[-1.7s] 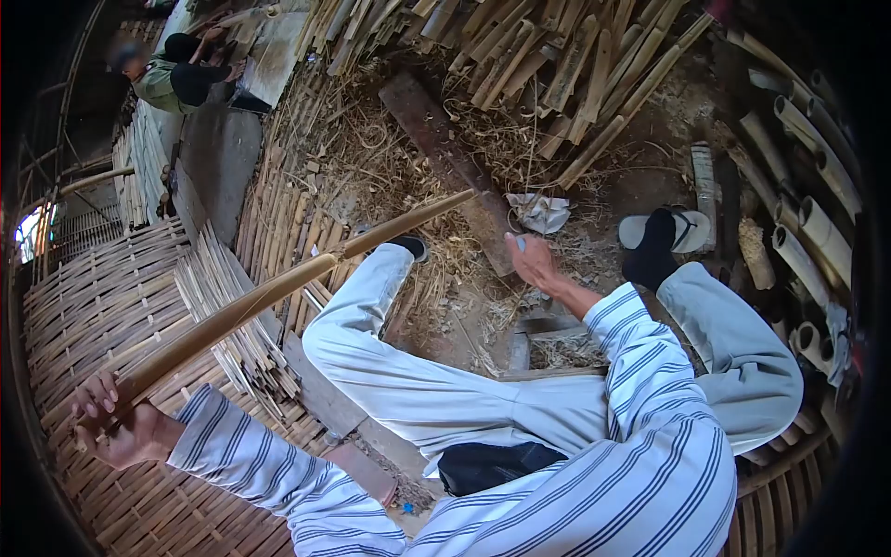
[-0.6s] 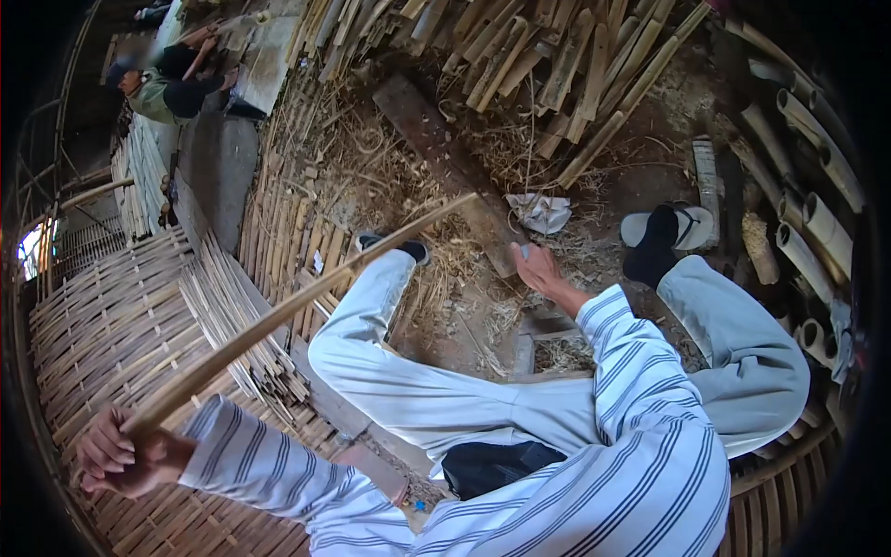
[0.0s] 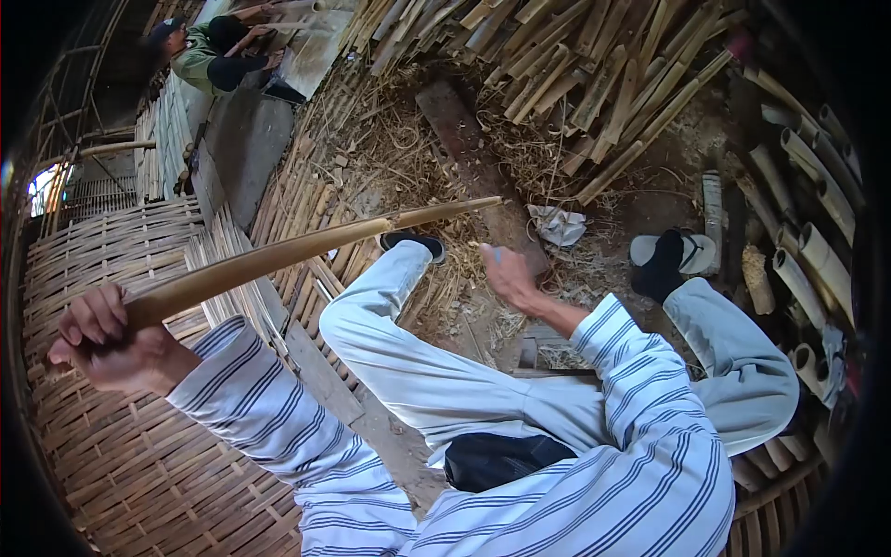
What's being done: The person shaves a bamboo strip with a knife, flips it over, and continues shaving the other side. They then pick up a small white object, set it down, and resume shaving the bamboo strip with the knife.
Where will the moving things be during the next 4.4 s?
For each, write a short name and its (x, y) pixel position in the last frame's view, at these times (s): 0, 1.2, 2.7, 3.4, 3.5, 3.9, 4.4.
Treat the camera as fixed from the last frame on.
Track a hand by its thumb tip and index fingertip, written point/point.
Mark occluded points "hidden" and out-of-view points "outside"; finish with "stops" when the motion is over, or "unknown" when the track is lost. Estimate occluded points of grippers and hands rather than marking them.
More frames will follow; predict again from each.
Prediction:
shaved bamboo strip: (299, 248) (252, 290) (222, 335) (264, 295) (264, 303) (273, 307) (295, 322)
knife with pale blue handle: (466, 237) (338, 239) (397, 216) (353, 222) (398, 215) (412, 262) (427, 222)
left hand: (49, 352)/(78, 335) (28, 355)/(68, 361) (19, 334)/(64, 349) (69, 309)/(81, 368) (74, 316)/(85, 375) (88, 344)/(94, 386) (96, 390)/(100, 406)
right hand: (484, 246)/(492, 267) (395, 300)/(424, 308) (437, 271)/(462, 291) (415, 293)/(443, 305) (440, 282)/(463, 302) (432, 295)/(457, 317) (462, 282)/(478, 307)

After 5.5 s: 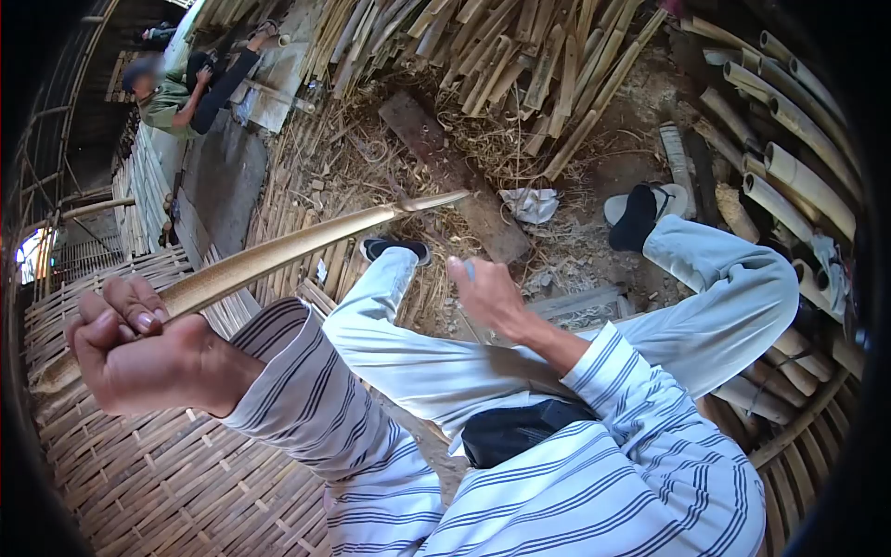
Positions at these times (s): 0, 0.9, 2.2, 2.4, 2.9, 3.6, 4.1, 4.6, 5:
shaved bamboo strip: (306, 241) (199, 177) (403, 214) (360, 250) (273, 288) (321, 256) (338, 260) (347, 261) (350, 262)
knife with pale blue handle: (425, 230) (436, 117) (550, 160) (539, 197) (528, 200) (367, 244) (369, 242) (369, 236) (375, 229)
left hand: (108, 311)/(107, 340) (37, 189)/(70, 146) (264, 276)/(283, 268) (225, 316)/(256, 332) (195, 305)/(221, 326) (257, 270)/(285, 278) (273, 266)/(305, 280) (281, 274)/(316, 287) (291, 270)/(320, 279)
right hand: (450, 261)/(467, 286) (420, 214)/(458, 201) (562, 103)/(547, 108) (530, 149)/(523, 161) (514, 205)/(512, 230) (420, 289)/(440, 292) (418, 281)/(444, 292) (412, 276)/(445, 290) (421, 264)/(449, 277)

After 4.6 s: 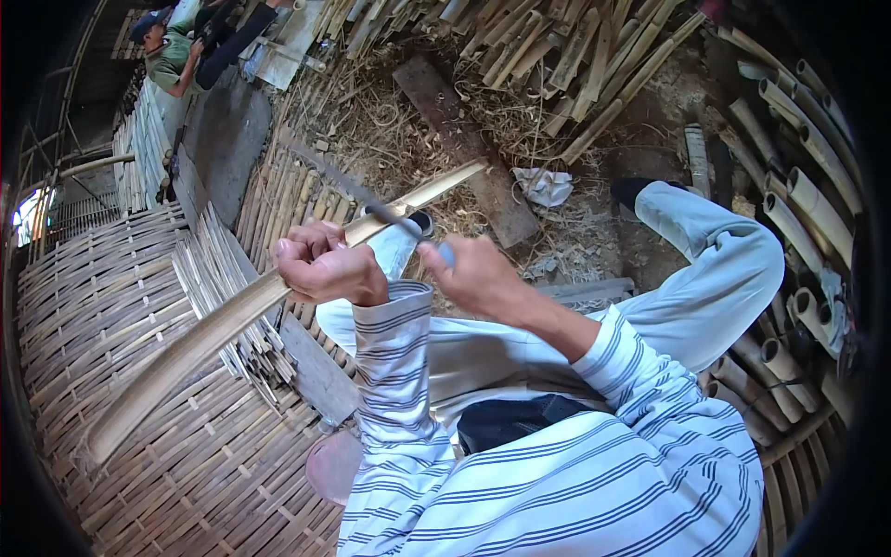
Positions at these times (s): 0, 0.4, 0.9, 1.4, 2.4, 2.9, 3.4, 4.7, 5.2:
shaved bamboo strip: (351, 234) (354, 235) (297, 288) (304, 290) (367, 244) (369, 251) (367, 248) (376, 242) (341, 223)
knife with pale blue handle: (376, 206) (384, 199) (386, 191) (390, 205) (398, 211) (370, 222) (376, 216) (414, 204) (424, 191)
left hand: (275, 245)/(313, 261) (287, 241)/(319, 253) (300, 241)/(324, 256) (294, 248)/(334, 264) (302, 256)/(334, 274) (302, 259)/(337, 279) (300, 259)/(334, 274) (308, 260)/(332, 278) (260, 243)/(284, 264)
right hand: (422, 255)/(454, 272) (432, 242)/(460, 258) (431, 239)/(460, 258) (438, 237)/(462, 260) (426, 248)/(456, 268) (427, 256)/(457, 274) (436, 245)/(461, 268) (458, 235)/(477, 262) (461, 215)/(480, 242)

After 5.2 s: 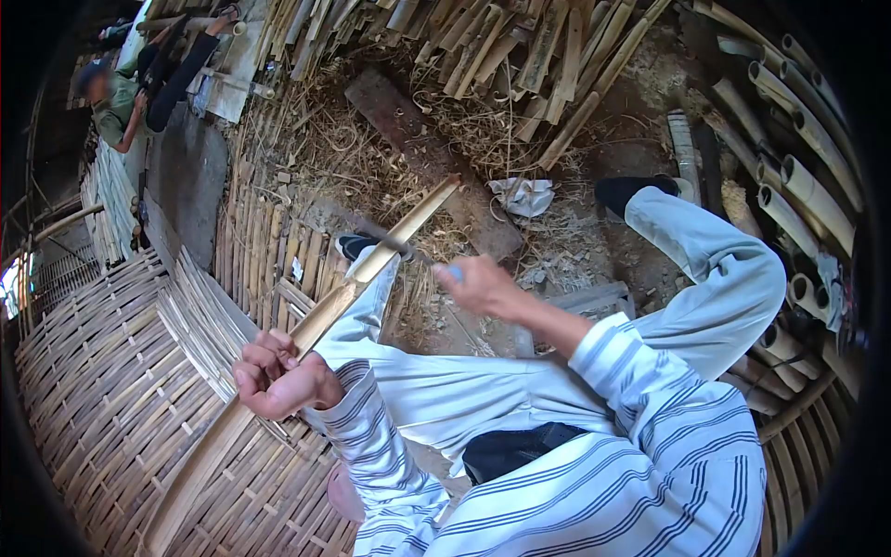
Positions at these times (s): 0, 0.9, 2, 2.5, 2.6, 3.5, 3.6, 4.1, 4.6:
shaved bamboo strip: (313, 324) (303, 305) (298, 307) (311, 318) (309, 318) (315, 329) (318, 332) (311, 324) (306, 323)
knife with pale blue handle: (397, 245) (387, 236) (495, 205) (491, 193) (499, 204) (493, 202) stops
left hand: (236, 370)/(266, 382) (222, 340)/(247, 356) (218, 344)/(255, 354) (233, 358)/(264, 371) (232, 354)/(267, 365) (242, 367)/(276, 377) (247, 369)/(278, 380) (237, 359)/(266, 371) (236, 356)/(267, 366)
right hand: (441, 268)/(466, 289) (438, 258)/(447, 249) (525, 234)/(540, 230) (527, 229)/(535, 226) (533, 229)/(544, 228) (526, 237)/(539, 235) (521, 241)/(535, 237) (511, 229)/(525, 229) (520, 225)/(534, 222)

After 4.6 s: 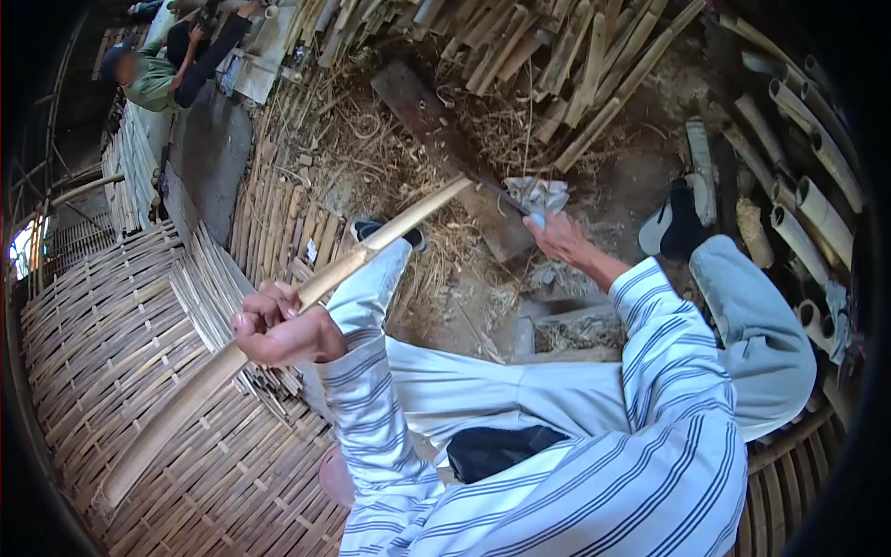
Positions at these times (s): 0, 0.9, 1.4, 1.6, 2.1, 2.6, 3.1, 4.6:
shaved bamboo strip: (309, 292) (304, 296) (275, 319) (285, 320) (271, 292) (201, 250) (150, 433) (358, 389)
knife with pale blue handle: (501, 195) (524, 207) (492, 193) (425, 221) (503, 213) (510, 178) (571, 160) (530, 162)
left hand: (239, 316)/(267, 329) (246, 309)/(270, 318) (232, 308)/(262, 322) (231, 316)/(263, 326) (221, 293)/(248, 303) (238, 210)/(220, 218) (126, 368)/(127, 369) (368, 381)/(372, 383)
right hand: (530, 222)/(545, 222) (551, 228)/(566, 229) (520, 230)/(536, 239) (471, 259)/(488, 256) (518, 242)/(534, 245) (538, 200)/(557, 233) (616, 219)/(621, 246) (589, 238)/(605, 233)

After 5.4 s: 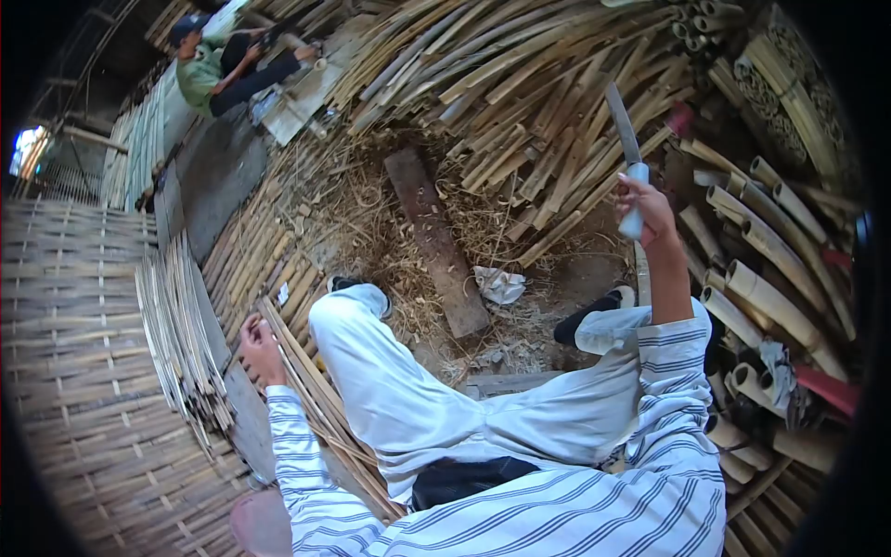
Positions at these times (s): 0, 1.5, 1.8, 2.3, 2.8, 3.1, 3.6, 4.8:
knife with pale blue handle: (631, 156) (709, 205) (708, 202) (709, 205) (704, 199) (699, 193) stops
rough split bamboo slat: hidden hidden hidden hidden hidden hidden (601, 67) (616, 84)
left hand: (262, 323)/(258, 318) (547, 207)/(528, 177) (544, 197)/(521, 181) (518, 189)/(501, 180) (459, 126)/(449, 140) (490, 141)/(473, 125) (490, 141)/(483, 127) (501, 138)/(502, 144)
right hand: (623, 172)/(625, 182) (714, 186)/(717, 192) (714, 184)/(717, 190) (714, 187)/(717, 194) (711, 173)/(711, 182) (704, 167)/(705, 176) stops

